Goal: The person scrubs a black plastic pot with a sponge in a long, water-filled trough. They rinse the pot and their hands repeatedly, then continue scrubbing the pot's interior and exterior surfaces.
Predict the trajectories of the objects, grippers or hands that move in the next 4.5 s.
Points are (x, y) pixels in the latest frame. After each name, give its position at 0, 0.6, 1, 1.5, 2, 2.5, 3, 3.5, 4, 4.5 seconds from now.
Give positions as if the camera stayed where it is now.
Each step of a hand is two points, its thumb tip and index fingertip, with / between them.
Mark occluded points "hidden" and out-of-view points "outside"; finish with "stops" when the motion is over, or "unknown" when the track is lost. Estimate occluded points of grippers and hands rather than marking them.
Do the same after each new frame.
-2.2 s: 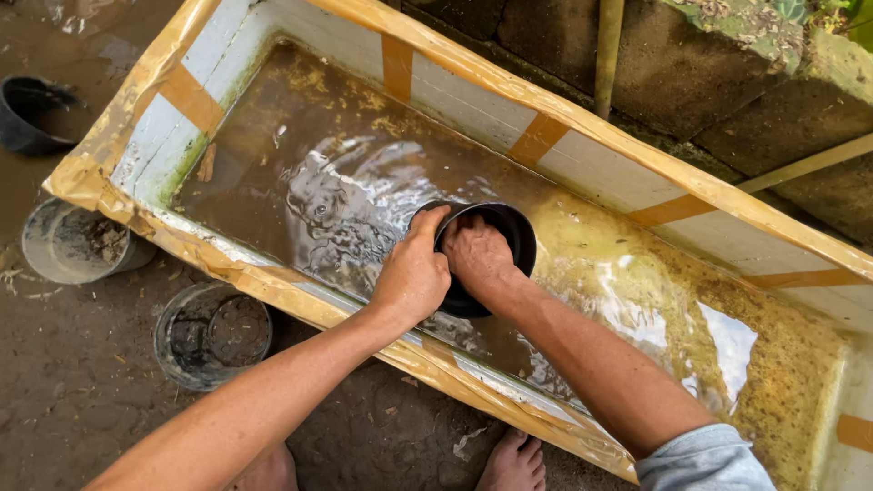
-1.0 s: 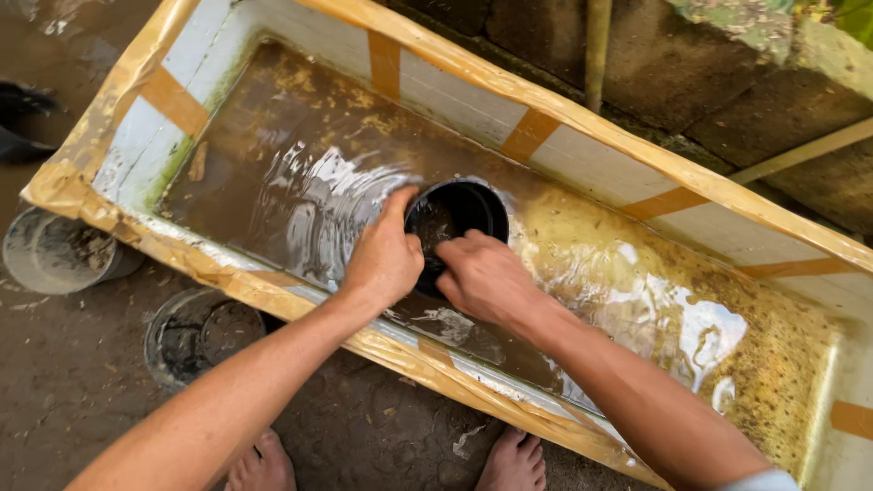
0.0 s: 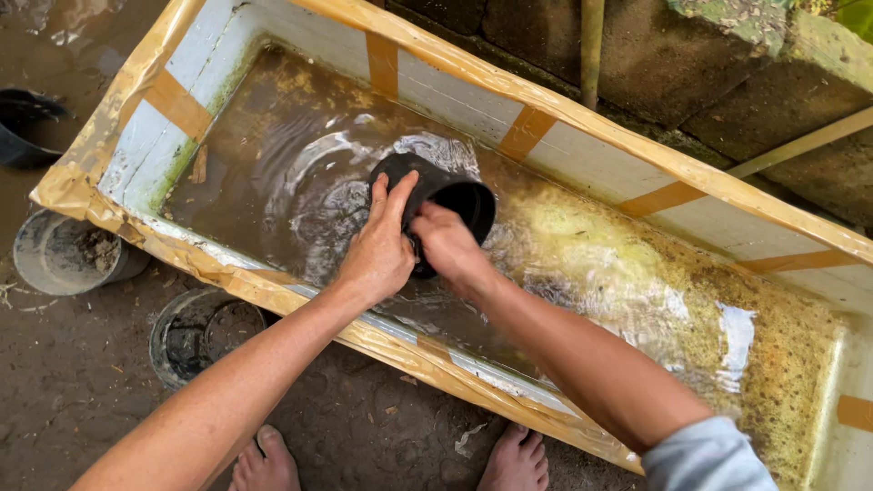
black plastic pot: (432, 209) (438, 210) (439, 209) (437, 213) (433, 203) (455, 224) (456, 225) (452, 220) (442, 211) (451, 214)
black crumpled scrubbing sponge: hidden hidden hidden (503, 250) (532, 251) (426, 203) (427, 209) (419, 213) (622, 240) (492, 196)
left hand: (399, 242)/(413, 174) (412, 236)/(432, 178) (416, 238)/(440, 182) (399, 229)/(410, 169) (392, 216)/(387, 162) (411, 237)/(413, 190) (411, 235)/(412, 188) (409, 229)/(403, 186) (406, 213)/(391, 199) (406, 220)/(395, 169)
right hand: (415, 226)/(407, 218) (416, 260)/(418, 251) (439, 247)/(435, 225) (517, 280)/(507, 261) (527, 249)/(527, 235) (433, 222)/(436, 213) (439, 231)/(443, 230) (434, 235)/(419, 225) (604, 244)/(621, 228) (491, 197)/(493, 186)

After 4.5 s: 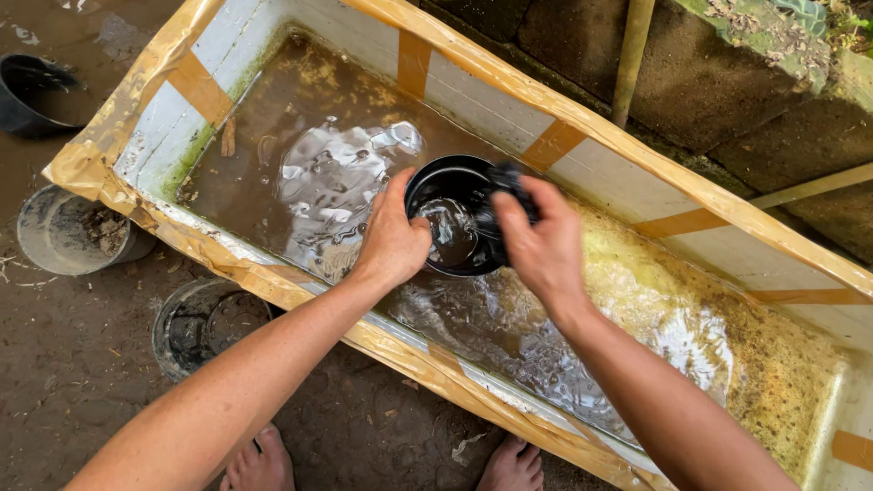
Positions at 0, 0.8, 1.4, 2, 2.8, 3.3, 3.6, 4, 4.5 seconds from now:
black plastic pot: (461, 215) (474, 229) (465, 236) (477, 238) (437, 213) (417, 180) (441, 213) (477, 206) (450, 182)
black crumpled scrubbing sponge: (505, 200) (451, 187) hidden hidden (643, 272) (462, 206) (447, 149) (446, 161) (495, 131)
left hand: (415, 219)/(406, 166) (431, 255)/(423, 176) (416, 217)/(423, 195) (431, 218)/(441, 179) (441, 268)/(422, 217) (441, 221)/(438, 204) (448, 236)/(451, 227) (436, 190)/(446, 173) (405, 180)/(431, 167)
right hand: (504, 201)/(506, 190) (443, 191)/(449, 188) (451, 294)/(446, 290) (503, 254)/(500, 243) (636, 281)/(654, 271) (469, 238)/(478, 197) (472, 167)/(462, 145) (447, 215)/(446, 173) (466, 186)/(487, 134)

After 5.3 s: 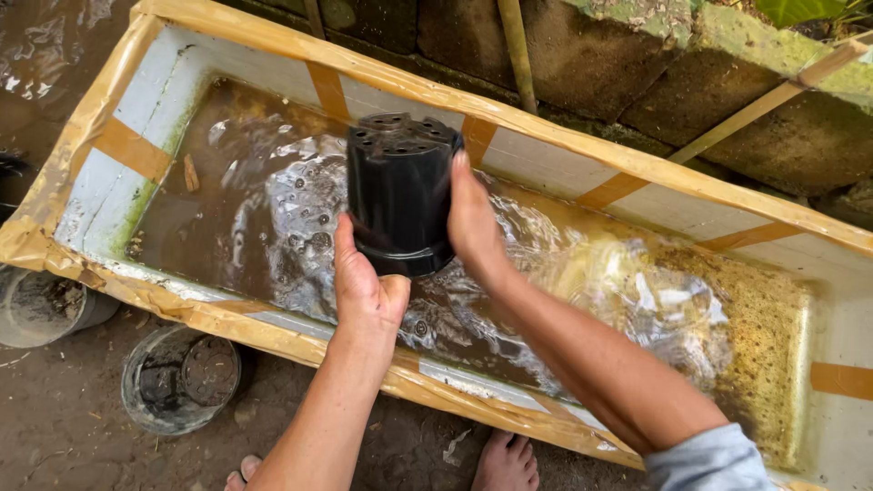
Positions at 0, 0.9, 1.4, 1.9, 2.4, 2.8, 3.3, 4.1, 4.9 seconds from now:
black plastic pot: (402, 195) (400, 203) (439, 268) (438, 287) (431, 243) (408, 217) (414, 224) (424, 253) (419, 235)
black crumpled scrubbing sponge: (457, 150) (459, 187) (435, 186) (405, 217) (542, 220) (521, 239) (416, 181) (409, 180) (486, 194)
left hand: (340, 213)/(367, 194) (347, 212)/(384, 195) (383, 220)/(401, 230) (406, 247)/(402, 261) (386, 230)/(398, 240) (392, 259)/(402, 223) (419, 260)/(427, 236) (438, 283)/(446, 276) (394, 249)/(406, 234)
right hand: (460, 161)/(444, 165) (455, 214)/(444, 185) (470, 211)/(451, 210) (449, 257)/(409, 232) (542, 233)/(541, 226) (529, 248)/(523, 238) (413, 217)/(424, 199) (424, 197)/(423, 183) (493, 216)/(493, 204)

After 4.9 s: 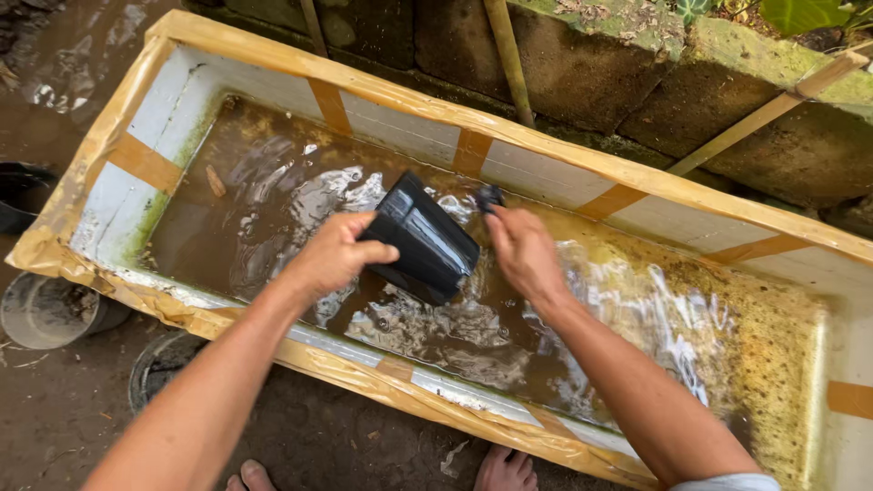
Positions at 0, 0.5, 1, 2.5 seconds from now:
black plastic pot: (420, 240) (376, 215) (396, 251) (369, 246)
black crumpled scrubbing sponge: (488, 200) (463, 235) (374, 170) (456, 228)
left hand: (396, 253)/(408, 238) (356, 217)/(365, 204) (367, 279)/(379, 249) (316, 208)/(329, 217)
right hand: (494, 223)/(495, 211) (470, 231)/(462, 219) (393, 157)/(387, 166) (479, 229)/(463, 219)

